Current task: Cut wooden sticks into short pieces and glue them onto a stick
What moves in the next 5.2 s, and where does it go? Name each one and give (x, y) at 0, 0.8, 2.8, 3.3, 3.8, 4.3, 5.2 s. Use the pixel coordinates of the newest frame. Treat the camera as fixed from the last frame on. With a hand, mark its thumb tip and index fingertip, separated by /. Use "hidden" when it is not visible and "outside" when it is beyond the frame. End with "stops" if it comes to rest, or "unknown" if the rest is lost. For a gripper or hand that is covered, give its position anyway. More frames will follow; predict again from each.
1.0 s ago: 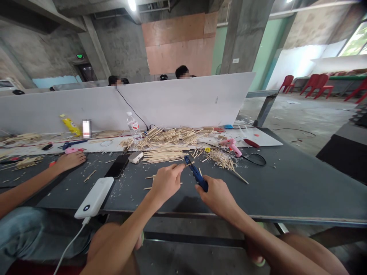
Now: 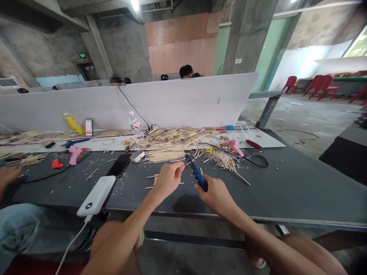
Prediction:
blue cutting pliers: (197, 173) (196, 174) (193, 178) (192, 179) (191, 187) (204, 177) (230, 162)
long wooden stick: (180, 169) (180, 170) (178, 173) (178, 173) (177, 179) (183, 176) (214, 174)
left hand: (183, 166)/(185, 174) (183, 169)/(188, 168) (180, 172)/(182, 178) (179, 172)/(181, 178) (173, 180)/(175, 186) (178, 162)/(175, 160) (211, 188)/(206, 197)
right hand: (198, 185)/(200, 186) (199, 186)/(201, 187) (195, 190)/(198, 192) (195, 190)/(198, 191) (196, 199)/(199, 201) (197, 183)/(199, 184) (216, 164)/(218, 167)

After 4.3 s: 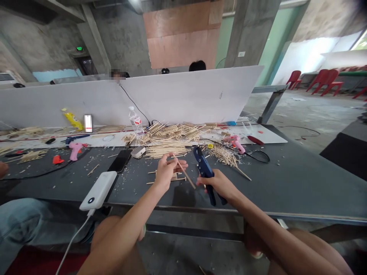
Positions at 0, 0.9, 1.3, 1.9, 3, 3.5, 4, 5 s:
blue cutting pliers: (206, 173) (232, 158) (230, 160) (223, 161) (231, 162) (236, 159) (281, 148) (228, 152)
long wooden stick: (184, 171) (216, 169) (217, 173) (215, 176) (223, 179) (226, 176) (257, 158) (216, 165)
short wooden stick piece: hidden hidden (186, 178) (186, 178) hidden hidden hidden (180, 171)
left hand: (179, 157)/(176, 155) (213, 183)/(208, 192) (214, 187)/(213, 198) (194, 188)/(192, 186) (183, 191)/(185, 191) (178, 193)/(176, 184) (170, 182)/(178, 180) (178, 169)/(180, 172)
right hand: (199, 178)/(200, 179) (218, 160)/(220, 162) (216, 166)/(218, 166) (212, 170)/(214, 168) (219, 171)/(221, 169) (222, 168)/(224, 165) (253, 152)/(258, 150) (213, 158)/(216, 157)

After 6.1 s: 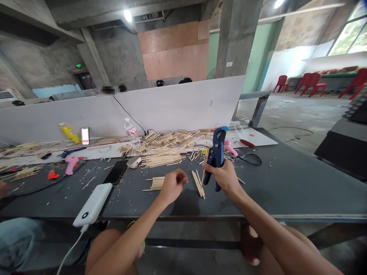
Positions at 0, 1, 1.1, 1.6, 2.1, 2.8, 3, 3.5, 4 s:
short wooden stick piece: (185, 180) (197, 186) (198, 187) (202, 185) (201, 187) (197, 187) stops
left hand: (185, 179)/(187, 180) (199, 187)/(198, 186) (201, 187)/(199, 186) (203, 184)/(203, 184) (202, 186)/(202, 186) (200, 188)/(199, 189) stops

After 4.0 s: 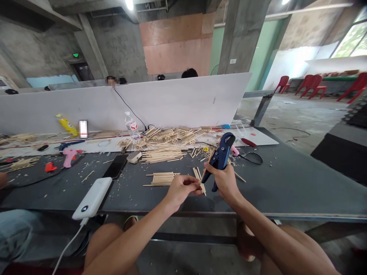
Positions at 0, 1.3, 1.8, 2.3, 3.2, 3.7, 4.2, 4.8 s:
blue cutting pliers: (221, 158) (191, 176) stops
long wooden stick: (207, 167) (190, 158) (192, 158) (192, 157) stops
short wooden stick piece: (200, 182) (177, 167) (179, 168) (180, 166) stops
left hand: (204, 183)/(201, 184) (181, 169)/(179, 153) (181, 170)/(180, 170) (182, 169)/(183, 166) stops
right hand: (205, 162)/(209, 163) (192, 187)/(195, 189) stops

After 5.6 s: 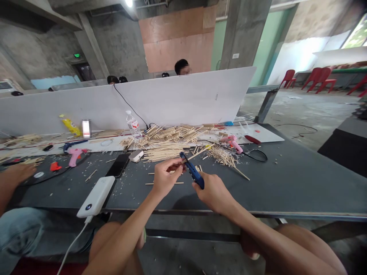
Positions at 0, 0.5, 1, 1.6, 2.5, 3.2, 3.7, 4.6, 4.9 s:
blue cutting pliers: (193, 172) (193, 172) (193, 173) (203, 172) (195, 190) (204, 168) (194, 173) stops
long wooden stick: (197, 154) (198, 154) (197, 155) (206, 149) (177, 170) (174, 169) (178, 167) stops
short wooden stick piece: (182, 163) (182, 163) (182, 163) (179, 173) hidden hidden hidden hidden hidden
left hand: (184, 166)/(185, 161) (183, 165)/(184, 161) (184, 164)/(184, 162) (181, 173)/(183, 175) (182, 165)/(183, 172) (178, 159)/(182, 157) (182, 166)/(183, 174) stops
right hand: (196, 183)/(196, 183) (196, 184)/(196, 184) (195, 187)/(196, 185) (199, 180)/(200, 181) (200, 200)/(186, 200) (199, 179)/(199, 180) (194, 184)/(197, 185) stops

